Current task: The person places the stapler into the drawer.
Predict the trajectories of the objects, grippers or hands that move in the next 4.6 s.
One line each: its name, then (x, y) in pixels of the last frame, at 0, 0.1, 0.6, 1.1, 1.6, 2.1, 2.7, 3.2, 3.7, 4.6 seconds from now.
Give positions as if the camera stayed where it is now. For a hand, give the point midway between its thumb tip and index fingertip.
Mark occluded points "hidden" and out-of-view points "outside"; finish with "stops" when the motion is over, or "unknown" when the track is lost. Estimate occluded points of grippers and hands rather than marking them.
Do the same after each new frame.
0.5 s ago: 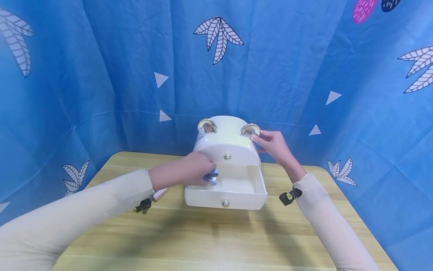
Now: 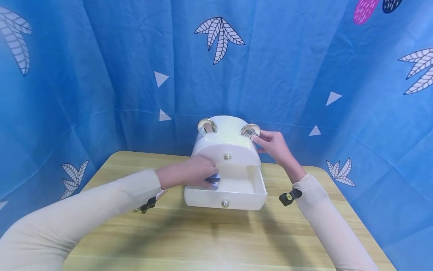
pink and white stapler: (161, 194) (161, 194) (161, 194) (161, 194) (161, 194) (161, 194) (160, 189) (162, 186) (166, 160) (209, 163)
left hand: (210, 185) (209, 185) (209, 186) (209, 175) (185, 165) (165, 178) (160, 189) (164, 186) (167, 162) (208, 166)

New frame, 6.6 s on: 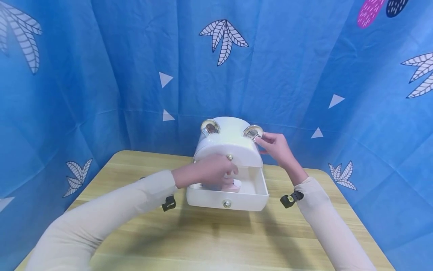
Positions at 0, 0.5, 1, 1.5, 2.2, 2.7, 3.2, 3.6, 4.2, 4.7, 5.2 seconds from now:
white rectangular drawer: (227, 192) (227, 192) (227, 192) (227, 192) (227, 191) (226, 185) (228, 179) (228, 175) (228, 170) stops
left hand: (233, 178) (235, 172) (244, 215) (232, 216) (231, 208) (230, 201) (231, 192) (231, 186) (229, 178) stops

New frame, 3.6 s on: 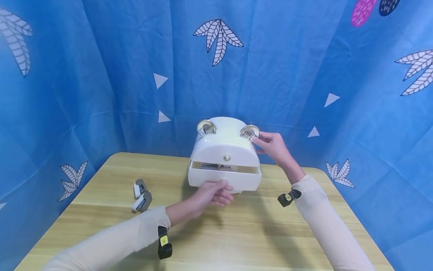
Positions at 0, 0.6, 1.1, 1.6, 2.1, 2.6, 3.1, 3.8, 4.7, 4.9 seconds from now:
left hand: (228, 187) (225, 179) (225, 178) (225, 178) (216, 191) (219, 193) stops

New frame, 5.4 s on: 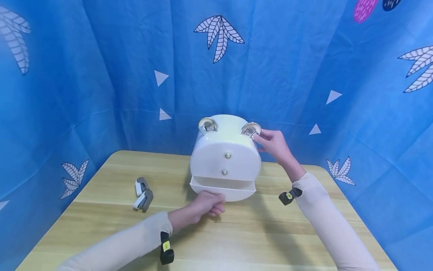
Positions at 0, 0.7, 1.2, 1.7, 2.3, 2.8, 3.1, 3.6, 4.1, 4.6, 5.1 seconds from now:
gray and white stapler: (141, 186) (141, 186) (141, 186) (141, 186) (141, 186) (141, 186) (145, 183) (148, 181) (156, 172) (175, 173) (196, 186)
white curved drawer: (223, 190) (223, 202) stops
left hand: (222, 202) (223, 224) (220, 231) (193, 179) (148, 179) (137, 185) (143, 186) (146, 183) (154, 174) (174, 176) (194, 190)

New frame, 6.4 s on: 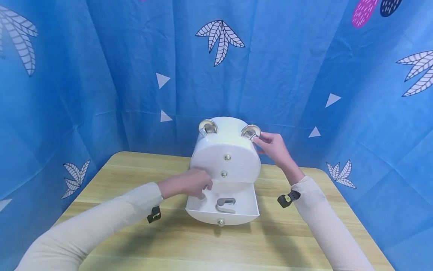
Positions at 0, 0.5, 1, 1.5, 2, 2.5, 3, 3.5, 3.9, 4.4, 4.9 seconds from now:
gray and white stapler: (145, 201) (145, 201) (145, 201) (145, 200) (147, 196) (148, 192) (164, 179) (196, 180) (201, 185) (202, 192) (206, 194)
left hand: (202, 195) (196, 184) (163, 175) (144, 197) (142, 202) (141, 196) (157, 182) (187, 183) (191, 191) (192, 192) (196, 193)

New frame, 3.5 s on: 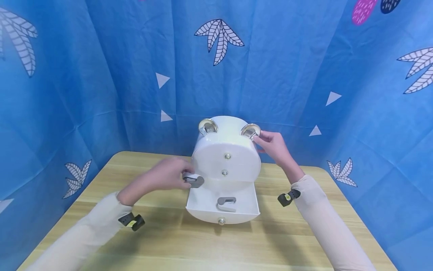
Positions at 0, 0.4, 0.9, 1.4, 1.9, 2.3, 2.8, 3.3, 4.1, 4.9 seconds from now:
gray and white stapler: (194, 180) (199, 185) (199, 191) (204, 193) (210, 188) stops
white curved drawer: (223, 205) (223, 205) (223, 205) (223, 205) (223, 205) (223, 205) (223, 205) (223, 204) (223, 202) (223, 191)
left hand: (187, 182) (191, 190) (193, 191) (197, 192) (200, 191) (225, 201) (230, 237) (223, 226) (223, 221) (223, 202)

